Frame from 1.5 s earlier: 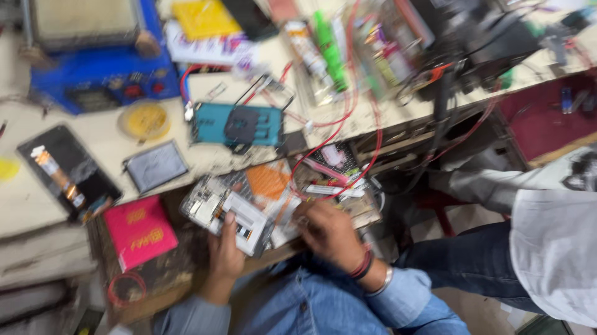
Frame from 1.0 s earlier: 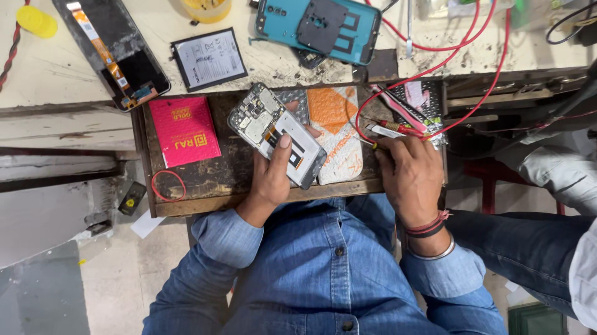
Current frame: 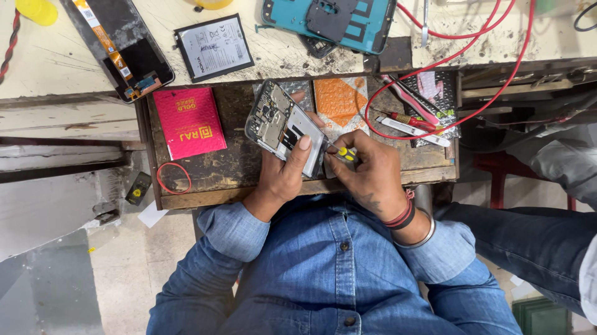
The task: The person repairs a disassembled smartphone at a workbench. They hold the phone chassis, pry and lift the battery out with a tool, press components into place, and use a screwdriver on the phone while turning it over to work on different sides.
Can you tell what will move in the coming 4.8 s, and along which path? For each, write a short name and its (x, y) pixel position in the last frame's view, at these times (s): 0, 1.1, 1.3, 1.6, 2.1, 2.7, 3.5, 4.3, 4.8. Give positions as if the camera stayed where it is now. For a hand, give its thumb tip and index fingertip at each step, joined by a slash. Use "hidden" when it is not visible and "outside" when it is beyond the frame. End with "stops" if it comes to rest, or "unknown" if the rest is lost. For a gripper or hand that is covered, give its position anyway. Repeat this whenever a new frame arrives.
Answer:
yellow and black screwdriver: (346, 154) (329, 143) (326, 142) (328, 142) (331, 135) (331, 137) (327, 143) (319, 147) (317, 146)
left hand: (307, 139)/(297, 97) (301, 132)/(294, 100) (301, 133)/(292, 100) (296, 130)/(287, 97) (291, 128)/(284, 96) (292, 128)/(286, 97) (292, 128)/(290, 96) (293, 128)/(290, 96) (298, 132)/(295, 99)
right hand: (330, 158)/(339, 150) (324, 151)/(332, 136) (322, 152)/(329, 136) (326, 156)/(328, 137) (323, 148)/(326, 139) (323, 148)/(325, 138) (323, 154)/(322, 138) (325, 158)/(322, 139) (322, 161)/(319, 138)

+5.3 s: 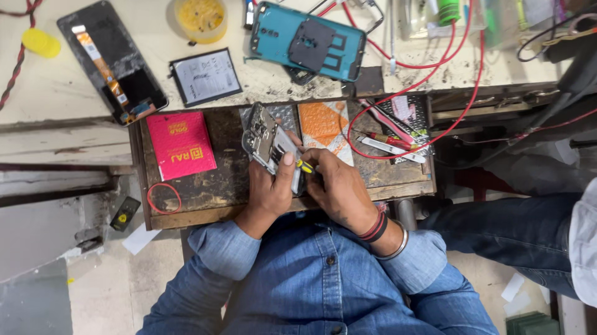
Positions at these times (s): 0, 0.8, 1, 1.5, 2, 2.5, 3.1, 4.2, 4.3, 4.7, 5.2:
yellow and black screwdriver: (305, 167) (368, 46) (384, 62) (327, 173) (344, 190) (338, 187) (336, 187) (331, 182) (331, 184) (338, 171) (344, 157)
left hand: (290, 153)/(289, 131) (282, 146)/(284, 122) (282, 145)/(284, 124) (277, 150)/(278, 120) (277, 153)/(275, 121) (276, 153)/(274, 121) (278, 153)/(275, 120) (287, 155)/(280, 122) (286, 156)/(281, 122) (281, 153)/(275, 121) (280, 152)/(272, 119)
right hand: (310, 179)/(308, 156) (365, 56)/(372, 39) (365, 74)/(374, 61) (312, 189)/(314, 177) (343, 198)/(342, 182) (343, 194)/(341, 181) (343, 194)/(340, 181) (345, 193)/(331, 178) (342, 193)/(331, 178) (350, 177)/(343, 169) (348, 164)/(349, 153)

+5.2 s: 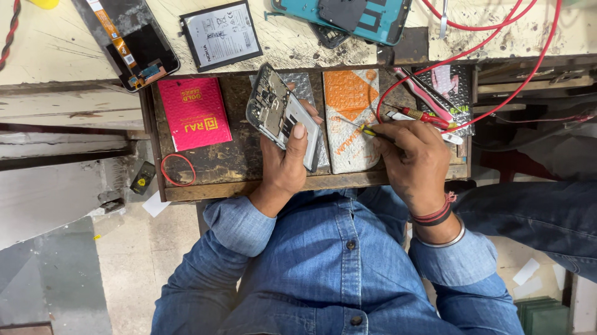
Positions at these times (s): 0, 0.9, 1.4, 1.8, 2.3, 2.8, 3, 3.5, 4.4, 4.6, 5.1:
opened smartphone chassis: (284, 116) (288, 115) (288, 114) (286, 117) (287, 121) (284, 128) (287, 123) (290, 128) (282, 125) (284, 123) (299, 126)
flat silver metal tweezers: (442, 133) (442, 133) (442, 133) (442, 133) (442, 133) (442, 133) (442, 133) (442, 133) (550, 119) outside (408, 148)
left hand: (301, 125)/(293, 87) (303, 122)/(302, 88) (303, 120)/(304, 86) (293, 125)/(301, 85) (283, 127)/(307, 88) (293, 140)/(304, 118) (282, 131)/(304, 97) (284, 136)/(306, 101) (277, 128)/(297, 98) (279, 129)/(299, 100) (307, 130)/(313, 92)
right hand: (374, 141)/(377, 128) (359, 113)/(359, 103) (359, 103)/(363, 101) (405, 12)/(405, 10) (352, 151)/(352, 141) (336, 169)/(336, 162) (341, 172)/(337, 164) (345, 172)/(351, 156) (446, 115)/(460, 101) (513, 136)/(534, 119) (387, 163)/(384, 143)

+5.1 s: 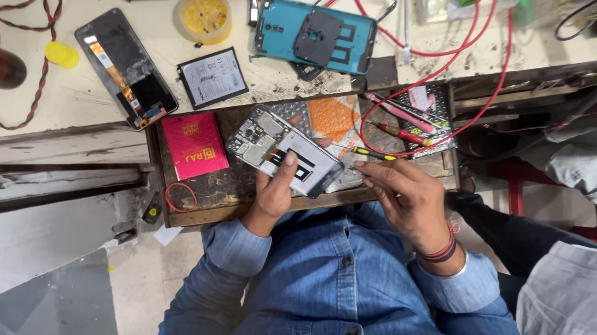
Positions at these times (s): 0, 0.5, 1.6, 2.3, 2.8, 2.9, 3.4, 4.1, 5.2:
opened smartphone chassis: (285, 152) (288, 158) (291, 155) (290, 148) (292, 146) (293, 146) (297, 146) stops
flat silver metal tweezers: (357, 167) (355, 169) (350, 172) (362, 176) (348, 174) (348, 175) (348, 179) (353, 181) (354, 181)
left hand: (291, 155)/(296, 121) (296, 164)/(293, 135) (305, 160)/(307, 134) (303, 151)/(309, 125) (306, 149)/(309, 127) (306, 149)/(310, 131) (310, 151)/(316, 141) (312, 153)/(317, 145) (312, 153)/(317, 149)
right hand: (368, 180)/(361, 162) (363, 183)/(358, 165) (360, 179)/(350, 166) (353, 185)/(349, 170) (329, 187)/(351, 167) (328, 189)/(349, 168) (331, 190)/(353, 174) (338, 187)/(360, 181) (340, 185)/(358, 182)

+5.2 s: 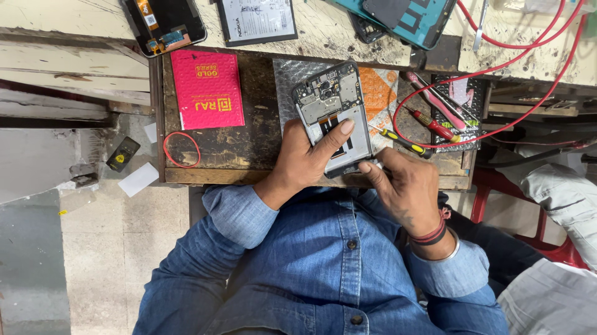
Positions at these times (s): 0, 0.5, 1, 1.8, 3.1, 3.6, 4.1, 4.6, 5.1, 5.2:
opened smartphone chassis: (332, 118) (333, 119) (339, 120) (332, 124) (341, 214) (339, 218) (343, 195) (343, 194) (336, 197) (335, 197)
flat silver metal tweezers: (377, 164) (377, 167) (382, 160) (380, 160) (363, 203) (381, 196) (415, 162) (392, 182) (374, 165) (373, 164)
left hand: (349, 126)/(351, 122) (348, 128)/(350, 125) (363, 163)/(378, 116) (360, 159)/(378, 126) (362, 212)/(358, 192) (369, 206)/(369, 196) (359, 164)/(360, 145) (344, 155)/(350, 138) (335, 157)/(340, 141) (334, 158)/(338, 142)
right hand: (361, 166)/(379, 165) (359, 171)/(381, 170) (368, 162)/(381, 151) (363, 167)/(385, 159) (379, 224)/(387, 200) (380, 217)/(384, 195) (412, 172)/(407, 157) (388, 186)/(391, 173) (381, 181)/(377, 166) (379, 181)/(375, 165)

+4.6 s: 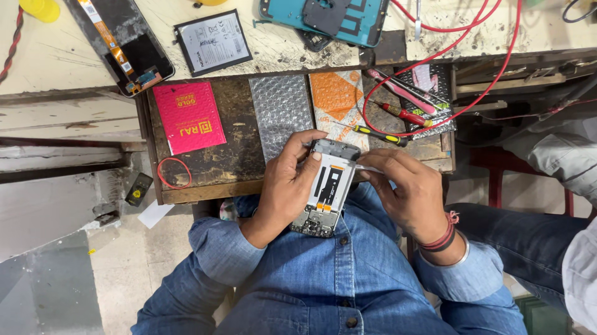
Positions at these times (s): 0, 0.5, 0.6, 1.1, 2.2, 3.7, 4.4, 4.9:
flat silver metal tweezers: (368, 169) (348, 156) (348, 156) (344, 158) hidden (354, 161) (352, 159) hidden
left hand: (319, 152)/(323, 136) (312, 155)/(314, 140) (312, 156)/(312, 140) (313, 158)/(313, 142) (314, 160)/(314, 145) (315, 157)/(315, 142) (316, 157)/(316, 141) (316, 160)/(315, 147)
right hand: (366, 174)/(365, 161) (359, 171)/(351, 157) (357, 171)/(349, 156) (355, 175)/(345, 159) (357, 180)/(339, 161) (367, 174)/(354, 156) (370, 172)/(353, 155) (373, 172)/(349, 160)

